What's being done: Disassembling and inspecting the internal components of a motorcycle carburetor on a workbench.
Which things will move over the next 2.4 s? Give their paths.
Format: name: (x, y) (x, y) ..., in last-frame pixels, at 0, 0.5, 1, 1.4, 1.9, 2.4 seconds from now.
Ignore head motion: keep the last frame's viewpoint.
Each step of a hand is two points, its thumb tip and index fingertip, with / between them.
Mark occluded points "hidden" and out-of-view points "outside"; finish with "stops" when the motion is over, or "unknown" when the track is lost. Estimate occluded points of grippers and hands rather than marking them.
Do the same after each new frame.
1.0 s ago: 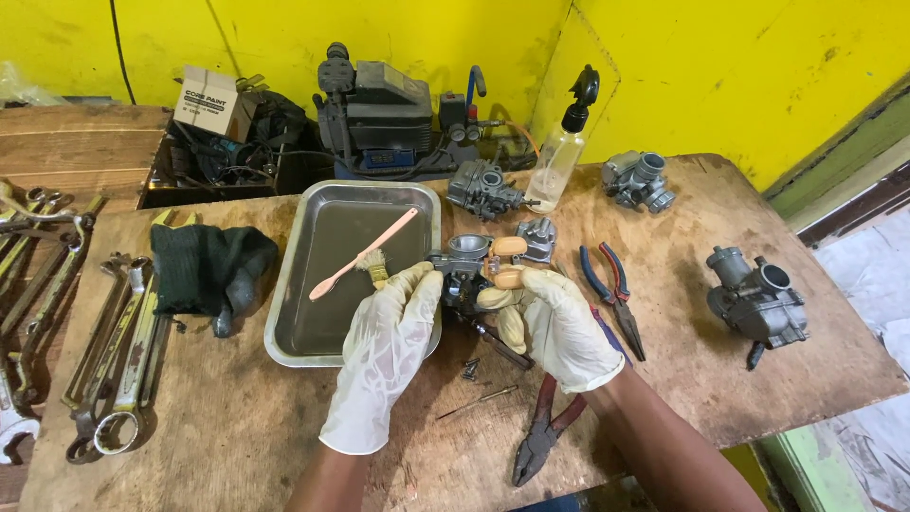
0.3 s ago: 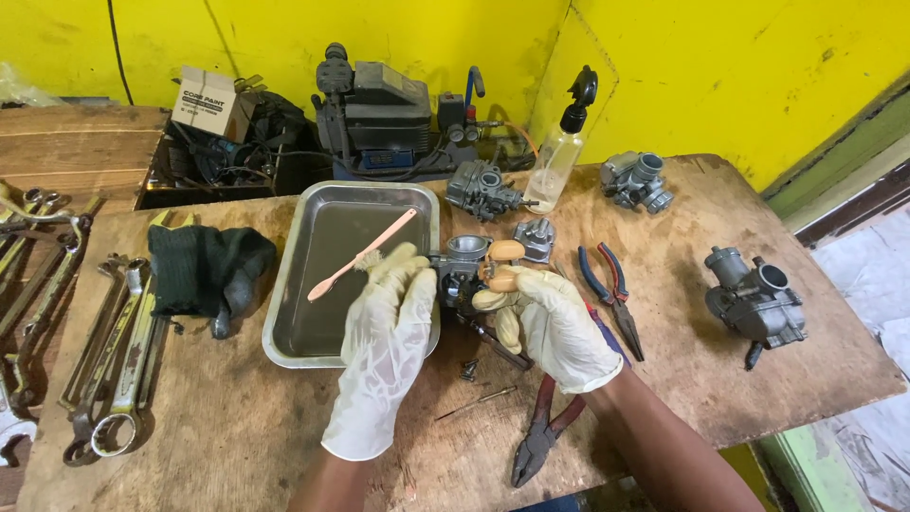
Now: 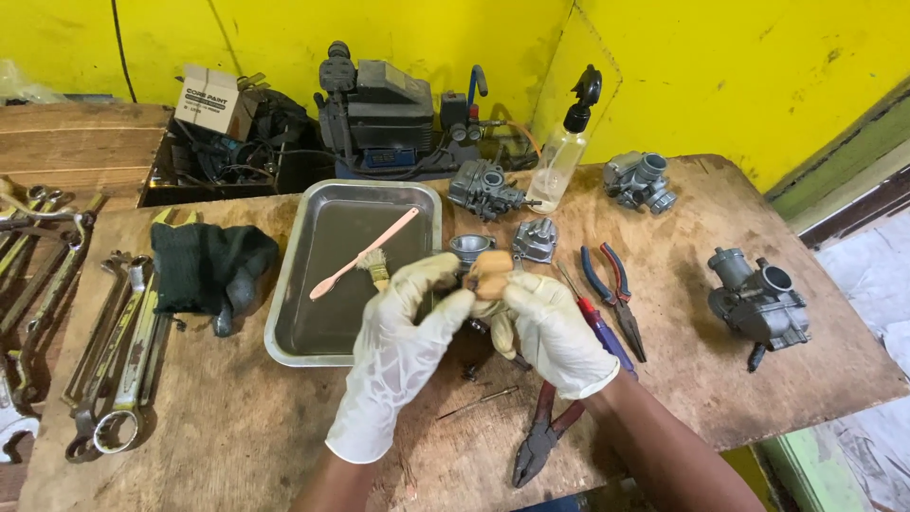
tan plastic carburetor float: (491, 273) (462, 284) (466, 307) (466, 298) (461, 295) (468, 288)
left hand: (470, 293)/(459, 268) (473, 297)/(471, 283) (473, 326)/(465, 285) (461, 309)/(447, 270) (450, 304)/(437, 264) (448, 299)/(444, 271)
right hand: (506, 290)/(490, 284) (496, 304)/(492, 264) (482, 306)/(479, 286) (485, 297)/(483, 279) (474, 300)/(481, 288) (475, 293)/(486, 294)

